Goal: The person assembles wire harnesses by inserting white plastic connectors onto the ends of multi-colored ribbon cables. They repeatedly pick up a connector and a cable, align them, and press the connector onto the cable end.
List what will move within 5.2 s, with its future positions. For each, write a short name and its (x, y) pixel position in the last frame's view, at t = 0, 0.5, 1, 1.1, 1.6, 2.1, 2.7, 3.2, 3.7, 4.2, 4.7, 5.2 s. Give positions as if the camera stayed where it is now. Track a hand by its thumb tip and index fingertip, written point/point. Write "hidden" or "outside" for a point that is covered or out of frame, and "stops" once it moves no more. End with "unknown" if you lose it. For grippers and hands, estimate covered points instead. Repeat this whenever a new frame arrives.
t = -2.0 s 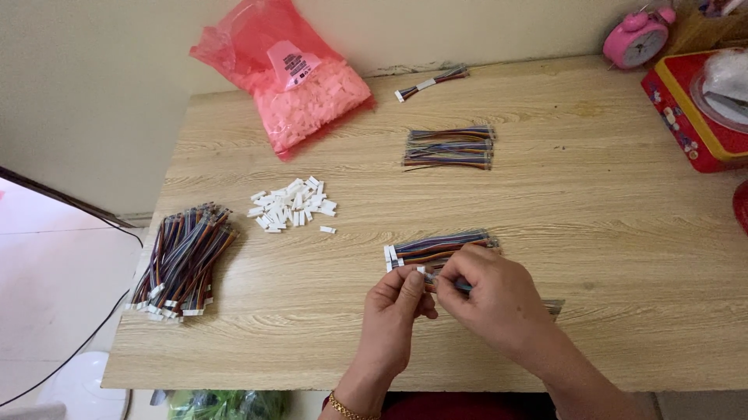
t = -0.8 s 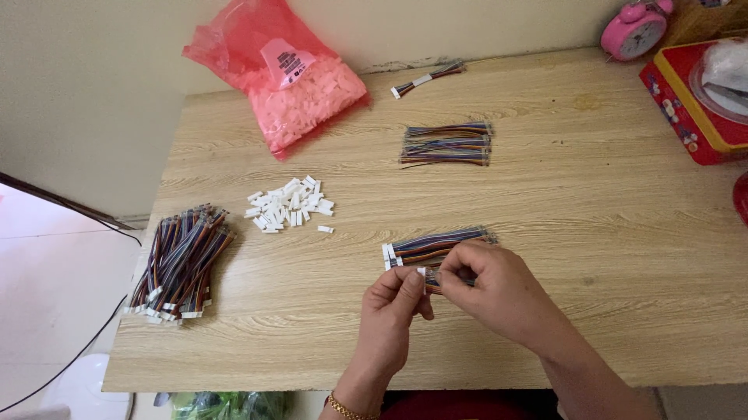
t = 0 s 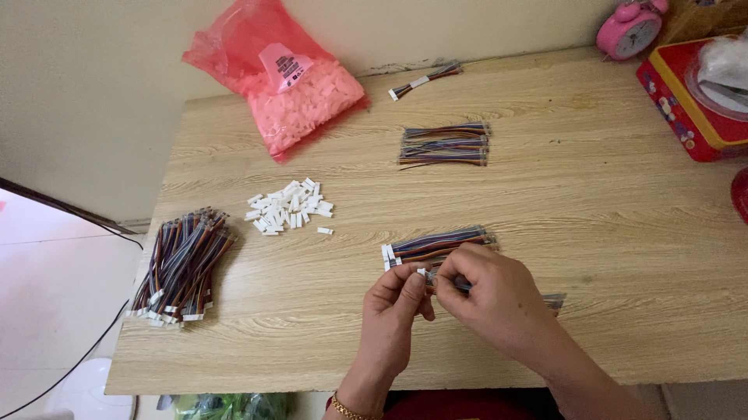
multi-colored cable with white connector: (463, 283) (466, 283) (468, 281) (467, 281) (452, 277) (455, 278) (448, 280) (444, 273) (444, 281) stops
bundle of multi-colored wires: (443, 160) (443, 160) (443, 160) (443, 160) (443, 160) (443, 160) (443, 160) (443, 160) (446, 160) (456, 164) (405, 231) (402, 230)
left hand: (418, 276)/(427, 273) (423, 282)/(429, 278) (428, 284)/(432, 283) (426, 281)/(431, 282) (403, 269)/(413, 277) (412, 275)/(421, 278) (413, 285)/(418, 280) (406, 268)/(411, 266) (402, 268)/(391, 249) (428, 269)/(424, 251) (444, 243)/(452, 243) (432, 239)/(445, 247)
right hand: (435, 285)/(449, 283) (439, 283)/(452, 281) (438, 279)/(448, 279) (438, 282)/(448, 280) (433, 282)/(436, 263) (437, 285)/(443, 285) (425, 281)/(432, 281) (423, 233)/(431, 237) (470, 174)/(480, 162) (500, 167)/(498, 171) (463, 229)/(455, 226) (461, 232)/(456, 226)

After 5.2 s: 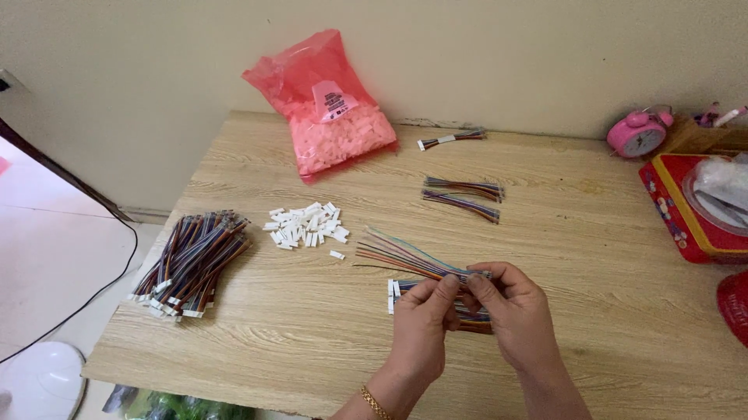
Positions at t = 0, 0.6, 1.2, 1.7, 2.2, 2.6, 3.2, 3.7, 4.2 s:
bundle of multi-colored wires: (425, 265) (442, 267) (458, 277) (474, 287) (468, 295) (450, 289) (464, 292) (472, 297) (484, 307)
white plastic connector: (337, 254) (337, 254) (337, 254) (337, 254) (337, 254) (337, 254) (340, 254) (370, 269) (423, 294)
left hand: (451, 279)/(461, 289) (391, 256)/(401, 258) (421, 271)/(426, 277) (433, 282)/(439, 282) (428, 290)/(437, 291) (423, 286)/(431, 287) (345, 260)/(334, 262) (373, 272)/(370, 268) (420, 292)/(421, 285)
right hand: (476, 278)/(471, 273) (497, 276)/(490, 270) (444, 284)/(443, 273) (446, 294)/(442, 295) (448, 305)/(443, 311) (438, 298)/(430, 301) (445, 295)/(442, 303) (448, 295)/(445, 307) (459, 305)/(453, 310)

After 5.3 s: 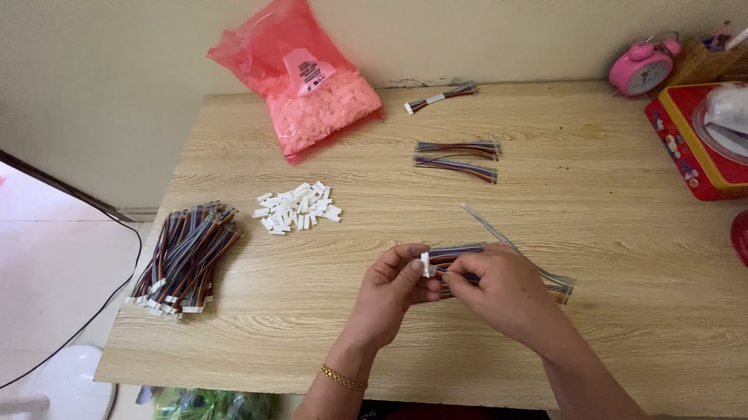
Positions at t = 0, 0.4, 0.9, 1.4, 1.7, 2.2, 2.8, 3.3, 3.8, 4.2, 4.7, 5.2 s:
left hand: (417, 262)/(427, 250) (420, 265)/(429, 253) (421, 267)/(430, 254) (424, 264)/(434, 251) (423, 266)/(431, 253) (422, 264)/(431, 249) (427, 266)/(436, 251) (423, 268)/(432, 253) (421, 265)/(431, 251) (426, 267)/(436, 253) (428, 267)/(437, 252) (429, 273)/(435, 267)
right hand: (448, 277)/(464, 285) (450, 279)/(456, 294) (449, 277)/(455, 292) (451, 279)/(464, 286) (455, 277)/(453, 283) (450, 276)/(458, 278) (448, 276)/(460, 284) (452, 277)/(459, 287) (450, 271)/(448, 279) (448, 274)/(457, 276) (446, 272)/(452, 272) (445, 277)/(453, 282)

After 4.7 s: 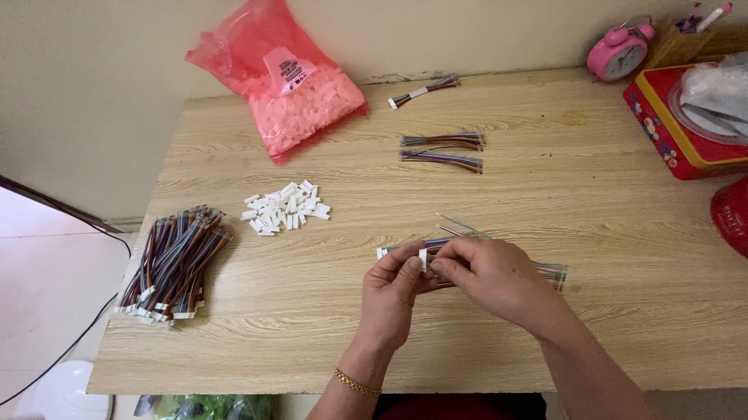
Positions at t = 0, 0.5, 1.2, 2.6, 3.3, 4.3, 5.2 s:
bundle of multi-colored wires: (494, 266) (490, 265) (479, 260) (438, 246) stops
left hand: (417, 259)/(425, 244) (417, 266)/(424, 259) (413, 265)/(420, 259) (429, 257)/(423, 243) (427, 250)/(436, 243) (408, 242)/(416, 248) (417, 244)/(426, 244)
right hand: (433, 263)/(440, 262) (432, 268)/(441, 272) (430, 267)/(430, 272) (445, 246)/(440, 251) (442, 259)/(439, 256) (447, 254)/(451, 255) (434, 251)/(427, 254)

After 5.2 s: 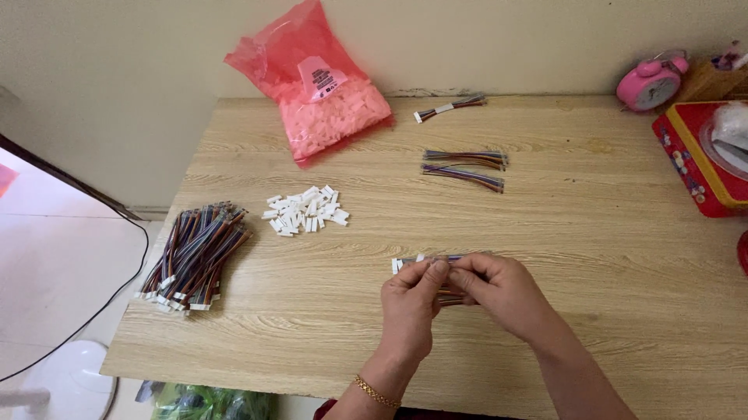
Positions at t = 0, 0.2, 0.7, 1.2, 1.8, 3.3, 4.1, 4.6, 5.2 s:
bundle of multi-colored wires: (458, 271) (456, 275) (463, 275) (460, 276) (467, 278) (479, 292) (474, 292) (483, 288) (485, 290)
left hand: (438, 263)/(446, 263) (436, 265)/(446, 259) (440, 267)/(448, 267) (436, 264)/(445, 268) (444, 269)/(452, 267) (438, 278)/(446, 276) (437, 273)/(441, 283) (435, 274)/(439, 285) (438, 273)/(444, 282)
right hand: (454, 272)/(446, 274) (459, 271)/(455, 278) (466, 274)/(463, 281) (465, 276)/(460, 282) (463, 274)/(457, 277) (471, 270)/(469, 277) (462, 286)/(467, 290) (464, 285)/(470, 287) (465, 290)/(473, 290)

